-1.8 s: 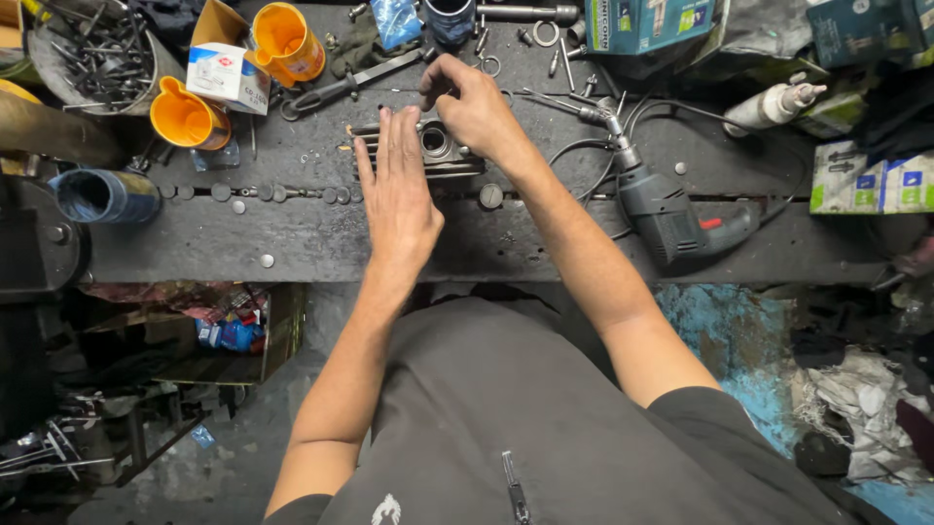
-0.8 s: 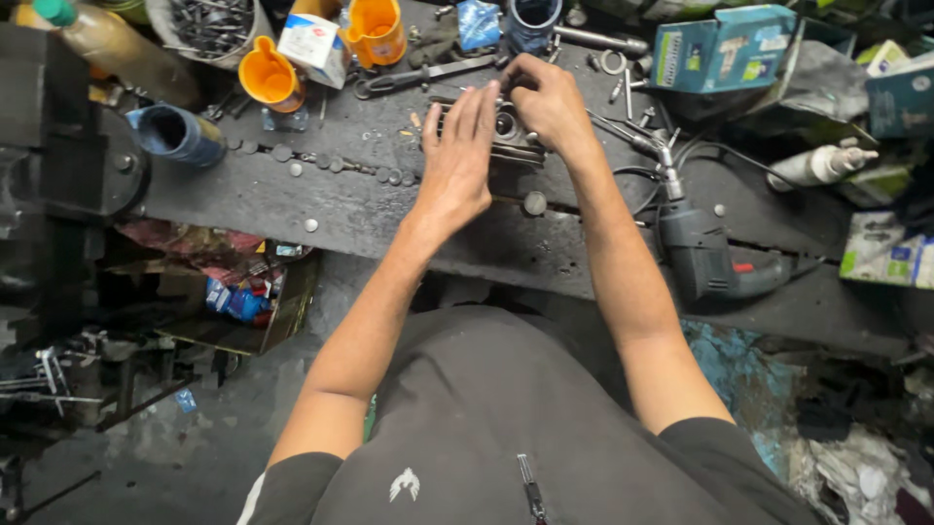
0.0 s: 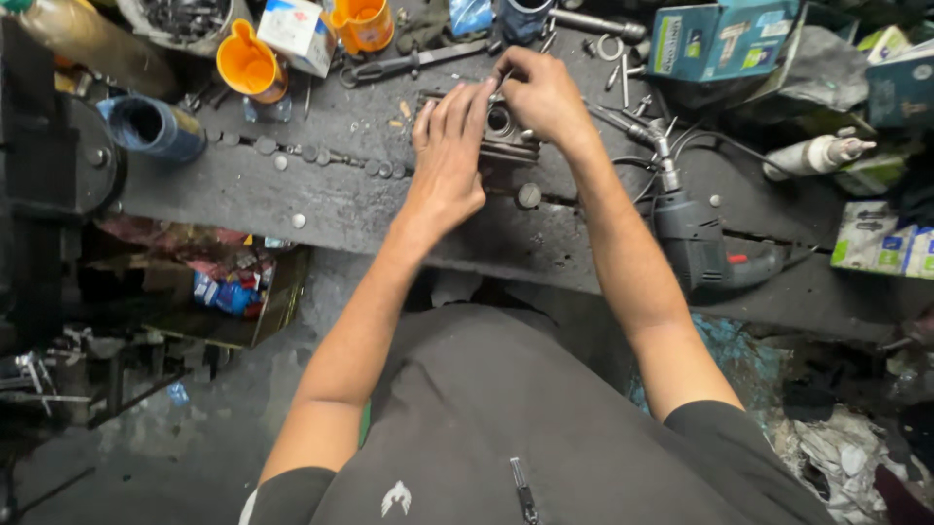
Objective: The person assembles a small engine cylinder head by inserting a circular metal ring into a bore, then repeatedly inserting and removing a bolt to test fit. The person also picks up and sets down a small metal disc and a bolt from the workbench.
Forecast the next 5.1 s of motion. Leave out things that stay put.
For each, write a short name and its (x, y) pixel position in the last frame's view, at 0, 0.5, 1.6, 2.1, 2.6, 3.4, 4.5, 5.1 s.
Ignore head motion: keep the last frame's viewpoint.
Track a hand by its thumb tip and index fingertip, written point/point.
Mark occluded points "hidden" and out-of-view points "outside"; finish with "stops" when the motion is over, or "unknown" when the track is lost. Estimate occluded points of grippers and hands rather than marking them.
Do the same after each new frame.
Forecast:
aluminium engine cylinder head: (479, 127) (478, 134) (463, 195) (465, 207) (465, 209) (465, 206) (464, 205) (462, 196)
dark steel engine valve: hidden hidden (489, 230) (487, 235) (486, 238) (473, 219) (473, 216) (473, 206)
left hand: (466, 169)/(486, 81) (473, 170)/(487, 87) (444, 245)/(446, 239) (456, 248)/(458, 247) (456, 250)/(457, 255) (454, 248)/(449, 255) (456, 245)/(452, 249) (458, 242)/(459, 236)
right hand: (509, 82)/(502, 74) (508, 91)/(500, 84) (478, 222)/(477, 205) (468, 227)/(472, 220) (468, 229)/(472, 218) (470, 225)/(477, 208) (470, 224)/(478, 205) (461, 218)/(462, 197)

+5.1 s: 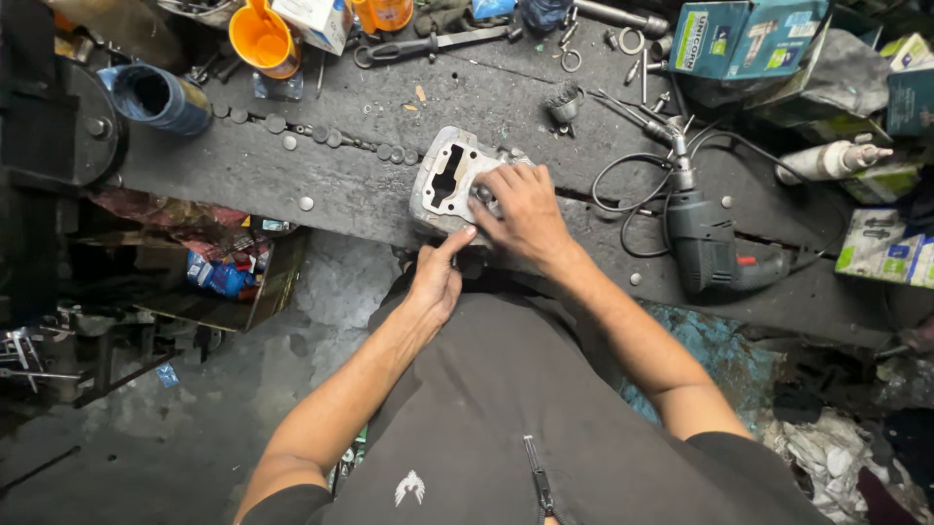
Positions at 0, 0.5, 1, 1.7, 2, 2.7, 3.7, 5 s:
blue cylindrical cup with dark inside: (159, 99) (159, 99) (159, 99) (159, 99) (159, 99) (157, 93) (287, 148) (287, 148)
dark steel engine valve: (486, 197) (686, 50) (563, 169) (503, 57) stops
left hand: (470, 233)/(470, 227) (462, 243)/(448, 225) (454, 186)/(432, 151) (298, 140)/(274, 121) (284, 115)/(263, 103) (206, 72)/(118, 72) (140, 114)/(119, 76) (410, 185)/(429, 150)
right hand: (475, 208)/(478, 186) (754, 6)/(752, 3) (561, 174)/(554, 162) (554, 107)/(557, 89) (548, 129)/(545, 117) (573, 162)/(570, 153) (561, 165)/(559, 156) (485, 213)/(501, 177)

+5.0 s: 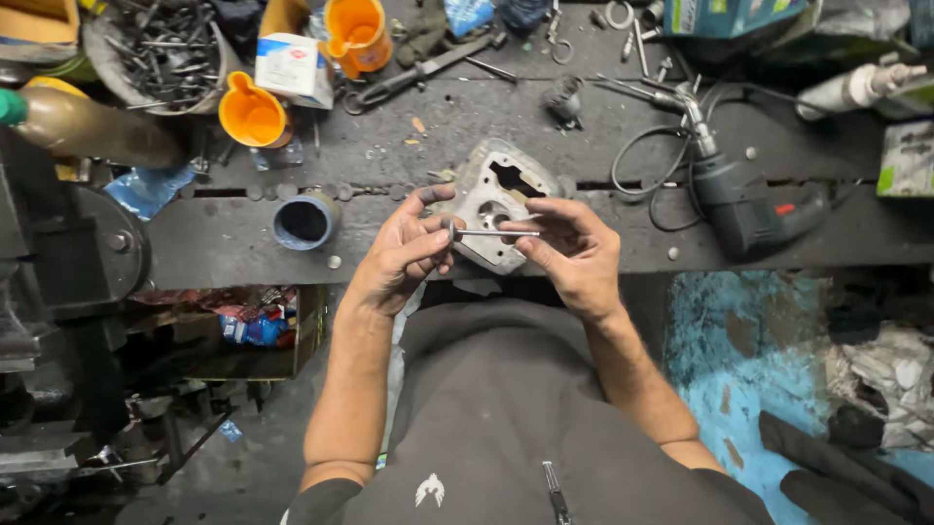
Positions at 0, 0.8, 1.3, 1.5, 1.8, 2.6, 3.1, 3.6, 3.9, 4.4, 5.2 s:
steel engine valve: (493, 232) (623, 181) (504, 199) (359, 181) (326, 163) stops
steel engine valve: hidden hidden hidden hidden hidden hidden (206, 16) (267, 151) (362, 174) (473, 227) (272, 114)
left hand: (444, 236)/(450, 192) (486, 250)/(457, 162) (513, 214)/(527, 201) (380, 215)/(385, 202) (293, 230)/(287, 221) (196, 69)/(201, 54) (217, 20)/outside (229, 137)/(242, 127) (336, 166)/(341, 152) (470, 233)/(458, 224) (314, 281)/(241, 297)
right hand: (522, 242)/(530, 204) (662, 195)/(664, 206) (553, 236)/(548, 218) (530, 218)/(524, 209) (521, 210)/(514, 202) (495, 212)/(491, 204) (529, 215)/(525, 206) (542, 197)/(536, 190) (549, 197)/(541, 191) (503, 256)/(486, 225) (308, 136)/(290, 104)

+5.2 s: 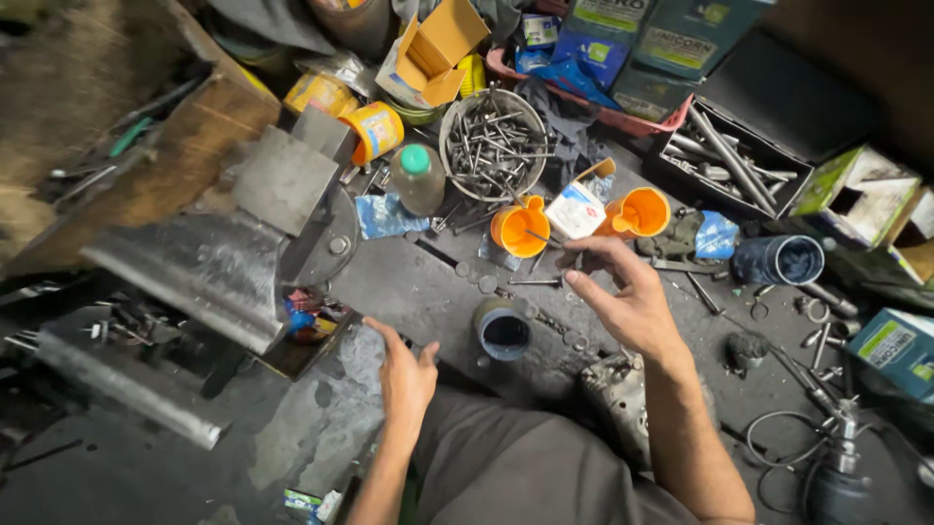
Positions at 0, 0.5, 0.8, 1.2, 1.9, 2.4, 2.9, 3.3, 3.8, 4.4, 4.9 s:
steel engine valve: (552, 245) (568, 186) hidden hidden hidden hidden hidden hidden hidden hidden hidden
steel engine valve: hidden hidden hidden hidden hidden hidden hidden hidden (507, 180) (501, 173) (541, 206)
left hand: (433, 347)/(365, 323) (430, 366)/(368, 335) (429, 372)/(393, 353) (434, 368)/(373, 336) (435, 359)/(367, 331) (436, 356)/(367, 327) (437, 357)/(367, 327) (435, 358)/(367, 330) (435, 357)/(366, 330) (435, 357)/(368, 331) (433, 354)/(372, 324)
right hand: (570, 279)/(572, 248) (577, 201)/(585, 164) (549, 191)/(554, 152) (525, 183)/(522, 163) (503, 194)/(499, 175) (481, 154)/(487, 150) (537, 157)/(536, 152) (547, 174)/(562, 176) (510, 175)/(517, 164) (508, 164)/(507, 158) (570, 212)/(567, 203)

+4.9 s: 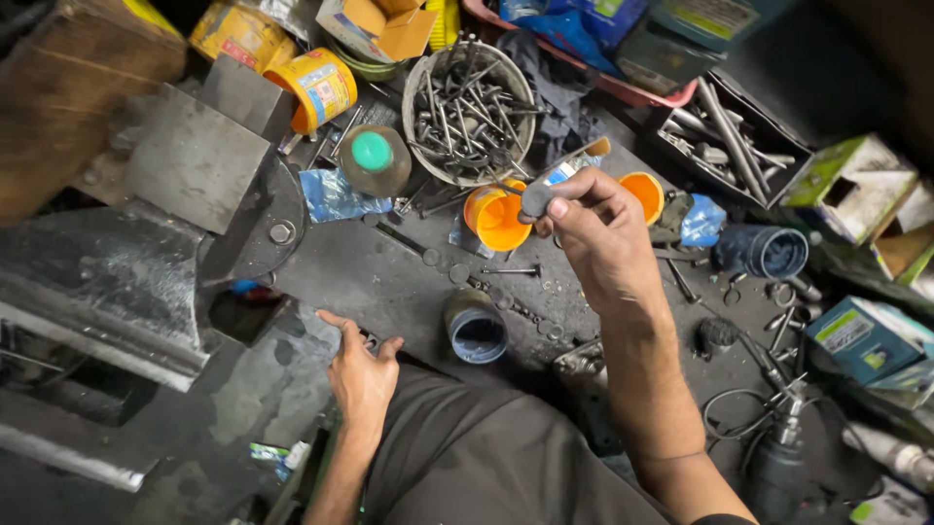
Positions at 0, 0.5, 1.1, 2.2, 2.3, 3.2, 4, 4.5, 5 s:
steel engine valve: (525, 197) (527, 256) (468, 179) hidden hidden hidden hidden hidden hidden
steel engine valve: hidden hidden hidden (510, 110) (503, 118) (517, 141) (512, 127) stops
right hand: (559, 207)/(556, 194) (545, 264)/(547, 250) (493, 184)/(486, 161) (541, 113)/(546, 109) (533, 123)/(537, 118) (535, 165)/(556, 153) (536, 149)/(531, 129) (530, 211)/(523, 183) (530, 480)/(504, 391)

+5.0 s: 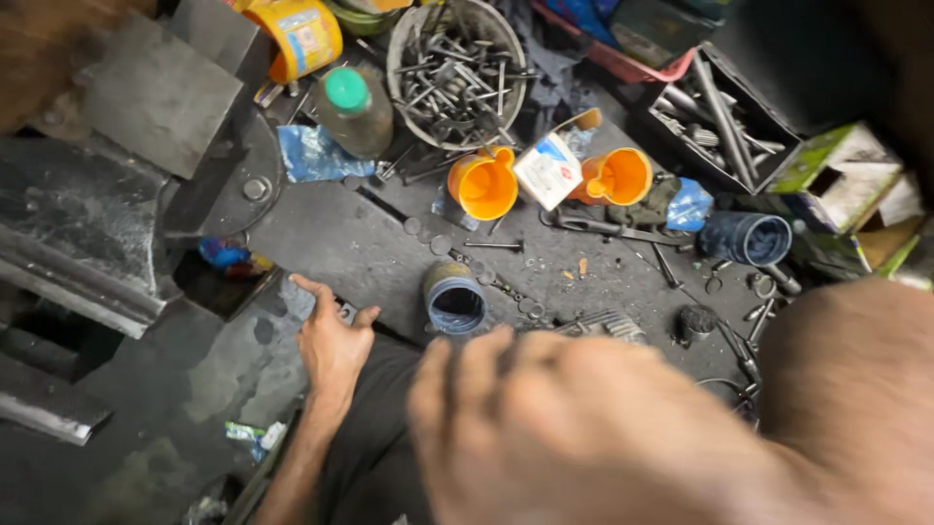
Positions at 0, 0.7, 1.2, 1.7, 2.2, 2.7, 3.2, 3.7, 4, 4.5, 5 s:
aluminium engine cylinder head: (601, 332) (601, 332) (601, 332) (601, 332) (601, 332) (601, 332) (601, 332) (601, 332) (601, 332) (601, 332) (591, 359)
shiny steel engine valve: hidden hidden hidden (287, 204) (360, 235) (415, 209) stops
shiny steel engine valve: hidden hidden hidden hidden hidden hidden hidden (459, 351) (606, 430) (688, 400) (676, 424)
left hand: (375, 306)/(295, 272) (342, 164)/(309, 125) (324, 110)/(262, 60) (318, 193)/(271, 167) (331, 242)/(307, 205) (296, 96)/(296, 86) (303, 102)/(289, 89) (460, 343)/(455, 344) (588, 424)/(587, 421) (587, 424)/(589, 391) (540, 415)/(595, 323)
right hand: (492, 429)/(470, 337) (545, 503)/(506, 422) (636, 417)/(621, 365) (598, 404)/(583, 356) (532, 415)/(517, 365) (557, 424)/(539, 370) (557, 435)/(544, 388) (570, 457)/(563, 428) (595, 447)/(629, 418) (720, 404)/(717, 389) (708, 432)/(721, 416)

